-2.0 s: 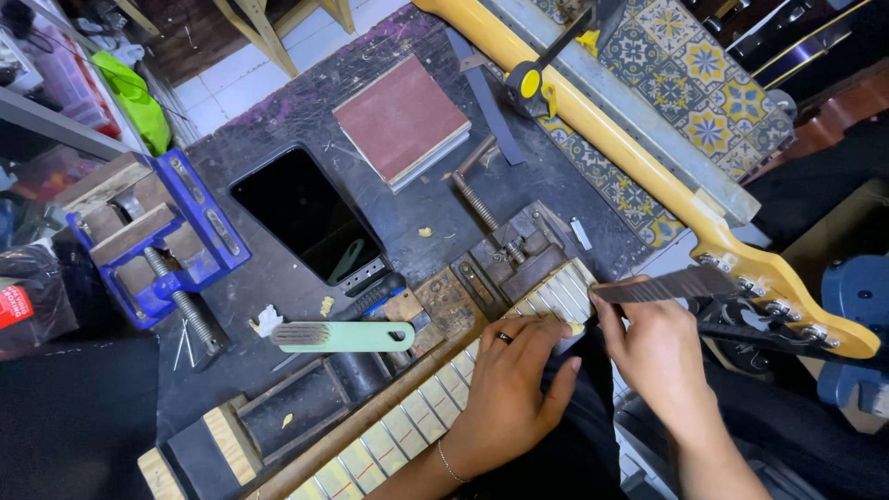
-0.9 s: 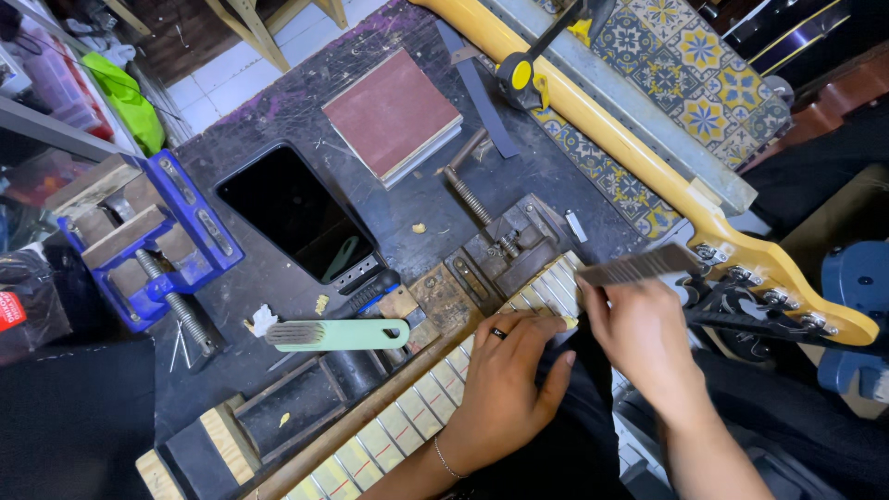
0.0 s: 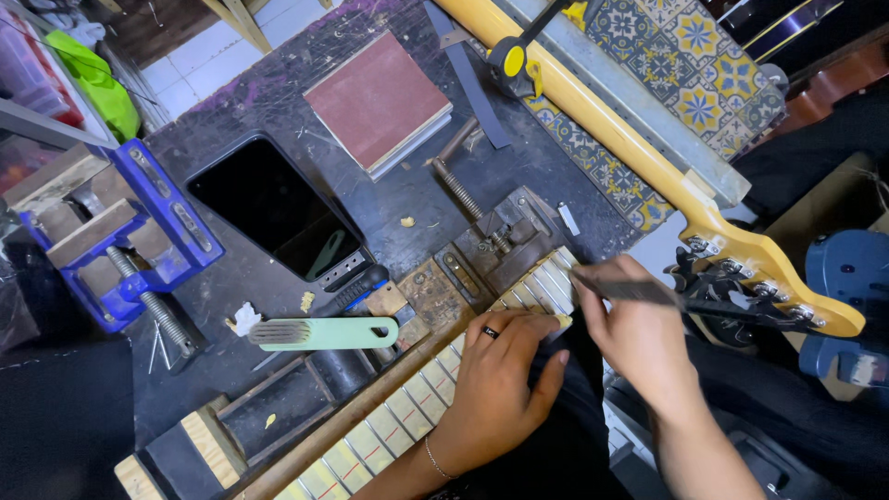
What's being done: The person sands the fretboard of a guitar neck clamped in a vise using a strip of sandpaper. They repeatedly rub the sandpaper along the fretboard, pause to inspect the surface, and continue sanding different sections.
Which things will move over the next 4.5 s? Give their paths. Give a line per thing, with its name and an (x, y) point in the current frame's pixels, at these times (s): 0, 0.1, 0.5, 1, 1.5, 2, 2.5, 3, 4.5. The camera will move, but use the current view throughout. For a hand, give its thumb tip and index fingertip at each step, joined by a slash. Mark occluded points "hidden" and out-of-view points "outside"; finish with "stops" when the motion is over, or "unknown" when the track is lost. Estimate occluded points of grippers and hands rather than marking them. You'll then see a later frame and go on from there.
long gray sandpaper strip with ribbed wear marks: (628, 289) (599, 223) (685, 293) (641, 221) (580, 208) (597, 220) (660, 281) (662, 303) (572, 213)
right hand: (581, 280)/(576, 273) (567, 264)/(585, 280) (598, 299)/(597, 295) (573, 269)/(590, 281) (565, 260)/(588, 275) (562, 258)/(585, 279) (585, 283)/(581, 276) (589, 295)/(585, 287) (562, 260)/(580, 276)

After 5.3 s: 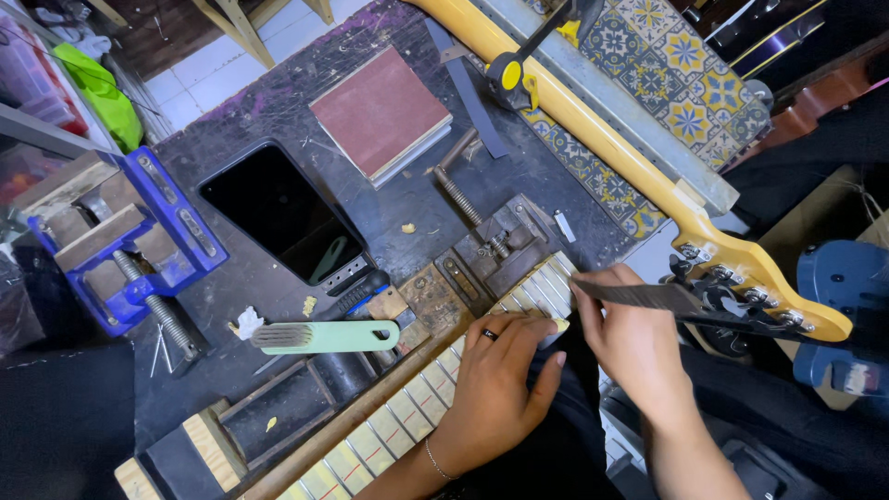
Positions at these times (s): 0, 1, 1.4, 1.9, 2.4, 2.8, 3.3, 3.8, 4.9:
long gray sandpaper strip with ribbed wear marks: (642, 294) (605, 288) (660, 289) (600, 242) (568, 250) (659, 310) (620, 287) (572, 218) (617, 299)
right hand: (578, 288)/(576, 279) (572, 282)/(571, 275) (584, 296)/(587, 291) (554, 267)/(581, 295) (563, 269)/(582, 291) (587, 301)/(584, 292) (574, 284)/(572, 276) (555, 262)/(577, 279) (579, 288)/(573, 281)

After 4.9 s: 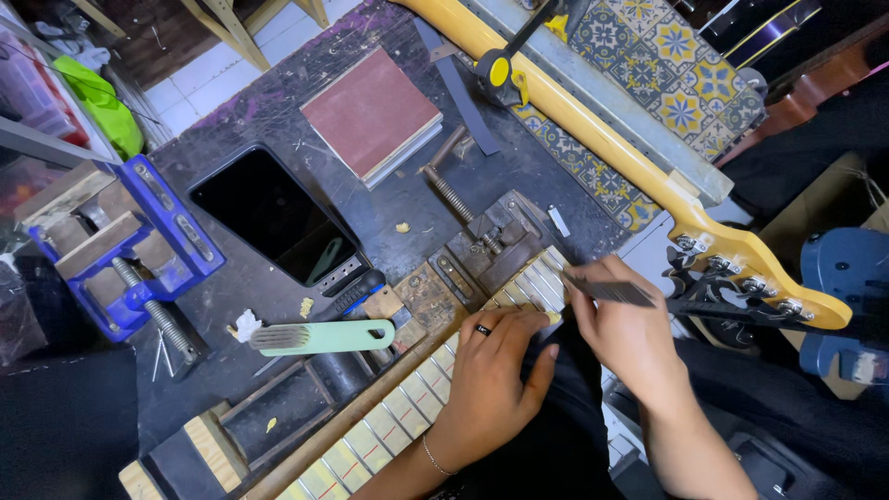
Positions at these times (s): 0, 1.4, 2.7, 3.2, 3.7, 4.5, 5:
long gray sandpaper strip with ribbed wear marks: (611, 290) (718, 359) (713, 373) (707, 373) (713, 375) (731, 362) (743, 343)
left hand: (551, 348)/(550, 322) (551, 355)/(545, 335) (547, 357)/(537, 338) (548, 353)/(539, 355) (549, 356)/(537, 349) (555, 371)/(540, 381) (541, 373)/(529, 390)
right hand: (573, 281)/(568, 274) (559, 361)/(558, 347) (562, 349)/(563, 348) (563, 343)/(562, 349) (558, 350)/(559, 344) (584, 342)/(585, 342) (605, 317)/(604, 314)

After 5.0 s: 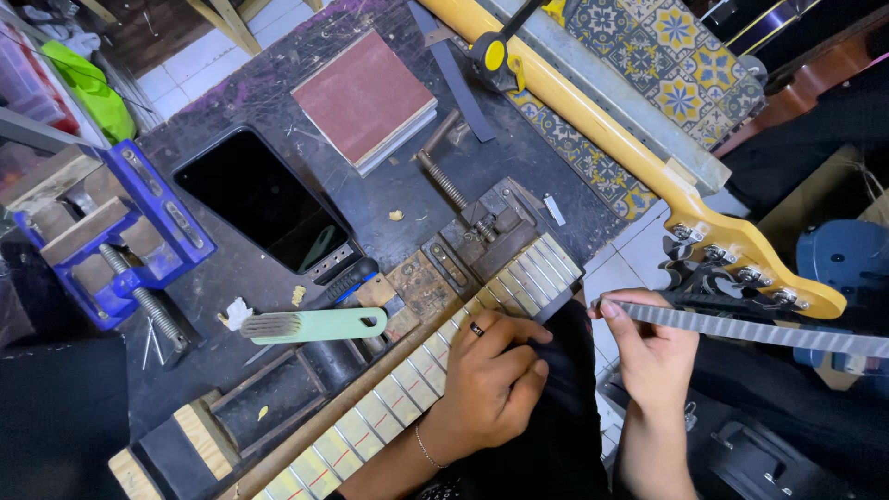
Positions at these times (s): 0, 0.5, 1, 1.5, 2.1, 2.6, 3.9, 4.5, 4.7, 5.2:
long gray sandpaper strip with ribbed wear marks: (743, 329) (730, 308) (726, 303) (720, 297) (720, 298) (720, 304) (705, 340) (701, 323) (709, 306) (702, 319)
left hand: (538, 359)/(526, 376) (547, 344)/(551, 341) (547, 347)/(527, 372) (544, 337)/(517, 370) (544, 337)/(520, 368) (545, 333)/(526, 362) (554, 323)/(547, 332) stops
right hand: (604, 304)/(603, 301) (593, 290)/(591, 282) (588, 289)/(588, 279) (583, 284)/(584, 275) (591, 284)/(589, 276) (590, 284)/(593, 272) (577, 283)/(580, 276) (578, 284)/(576, 277) (595, 272)/(594, 270) (582, 272)/(580, 270)

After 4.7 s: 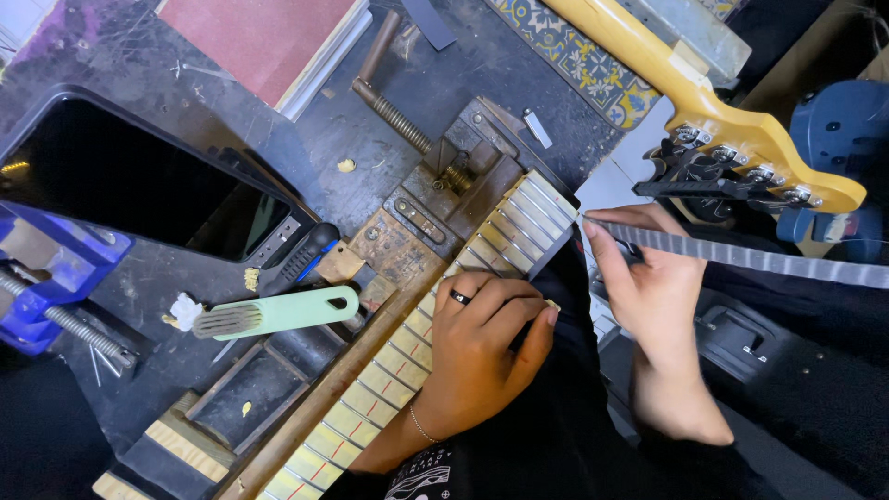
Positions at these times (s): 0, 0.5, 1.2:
long gray sandpaper strip with ribbed wear marks: (733, 256) (726, 274) (733, 295)

